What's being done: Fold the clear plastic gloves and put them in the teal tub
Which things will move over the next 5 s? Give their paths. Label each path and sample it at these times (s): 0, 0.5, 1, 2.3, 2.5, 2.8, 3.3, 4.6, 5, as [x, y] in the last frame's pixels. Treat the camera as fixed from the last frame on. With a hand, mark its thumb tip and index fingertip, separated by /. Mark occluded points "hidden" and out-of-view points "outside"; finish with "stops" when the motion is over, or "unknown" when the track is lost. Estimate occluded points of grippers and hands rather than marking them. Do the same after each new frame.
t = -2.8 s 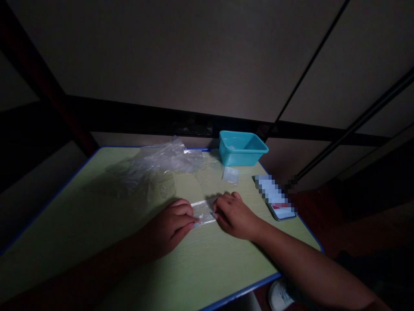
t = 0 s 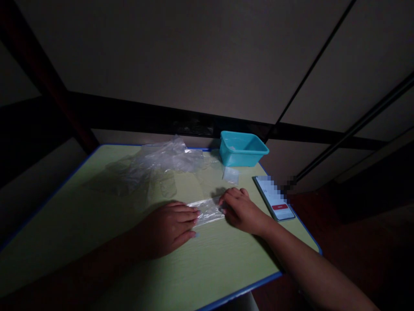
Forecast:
left hand: [195, 232]/[201, 225] [195, 230]/[201, 224] [189, 228]/[201, 213] [193, 246]/[209, 221] [193, 245]/[209, 221] stops
right hand: [226, 210]/[220, 206] [208, 243]/[204, 205] [207, 244]/[204, 204] [207, 247]/[204, 204] [206, 247]/[204, 203] [225, 210]/[218, 187] [245, 182]/[234, 180] [224, 206]/[223, 215] [224, 205]/[224, 216]

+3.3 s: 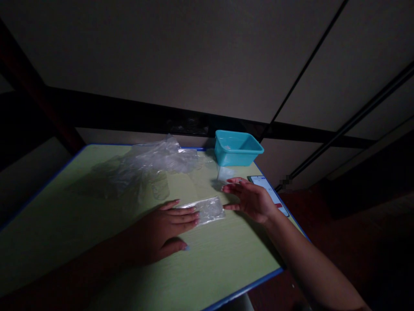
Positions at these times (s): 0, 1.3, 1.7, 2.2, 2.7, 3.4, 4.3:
right hand: [240, 182]/[228, 181] [218, 207]/[218, 216] [218, 207]/[218, 217] [214, 202]/[215, 208] [209, 215]/[202, 210] [210, 221]/[211, 212] [212, 218]/[212, 212]

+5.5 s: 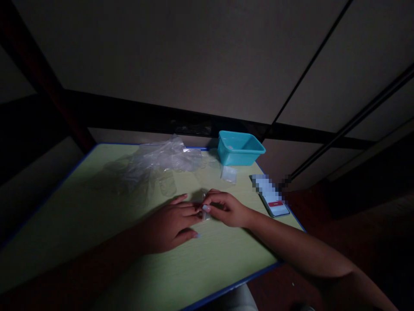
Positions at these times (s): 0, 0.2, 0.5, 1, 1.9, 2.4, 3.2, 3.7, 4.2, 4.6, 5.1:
clear plastic glove: [204, 209] [202, 211] [200, 209] [199, 211] [196, 210] stops
left hand: [195, 234]/[205, 223] [195, 234]/[205, 223] [195, 235]/[208, 222] [196, 236]/[203, 228] [190, 209]/[191, 214] [189, 205]/[183, 214] [188, 218]/[191, 211] [185, 212]/[191, 209] [187, 201]/[188, 201] [186, 199]/[184, 201] [184, 196]/[183, 202]
right hand: [204, 210]/[203, 215] [203, 209]/[199, 215] [207, 208]/[201, 195] [202, 229]/[197, 198] [207, 219]/[200, 196] unknown

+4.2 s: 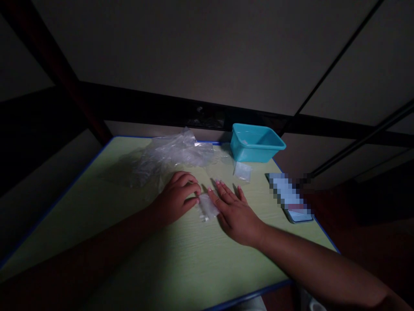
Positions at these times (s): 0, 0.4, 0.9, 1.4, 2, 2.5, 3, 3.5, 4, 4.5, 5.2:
left hand: [197, 198]/[198, 197] [197, 195]/[195, 197] [195, 193]/[194, 198] [197, 193]/[195, 200] [201, 195]/[197, 200] [197, 194]/[196, 201] [210, 218]/[217, 212] [205, 211]/[209, 211] [203, 211]/[211, 206] [197, 212]/[213, 206] [198, 215]/[214, 210]
right hand: [221, 213]/[208, 190] [221, 214]/[203, 193] [219, 215]/[202, 193] [218, 215]/[203, 191] [217, 213]/[206, 187] [216, 214]/[207, 188] [215, 212]/[208, 188] [213, 215]/[207, 188] [221, 236]/[216, 226] [219, 236]/[212, 221] [215, 238]/[215, 216]

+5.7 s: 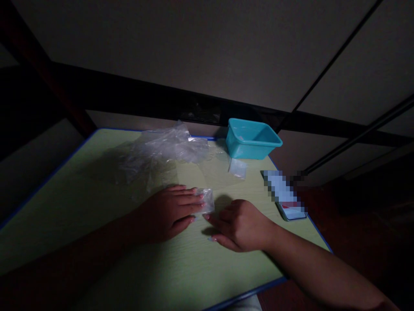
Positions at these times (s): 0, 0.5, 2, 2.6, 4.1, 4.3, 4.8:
clear plastic glove: [204, 201] [203, 201] [202, 203] [200, 205] stops
right hand: [211, 242]/[207, 220] [213, 225]/[214, 217] [202, 242]/[204, 195] unknown

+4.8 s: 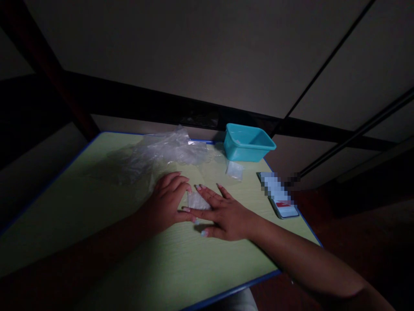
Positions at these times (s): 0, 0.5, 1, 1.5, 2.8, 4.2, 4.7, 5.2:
left hand: [194, 215]/[191, 195] [201, 225]/[202, 199] [199, 220]/[205, 198] [202, 216]/[200, 193] [199, 216]/[191, 189] [193, 207]/[193, 191] [195, 211]/[193, 189] [191, 205]/[198, 193]

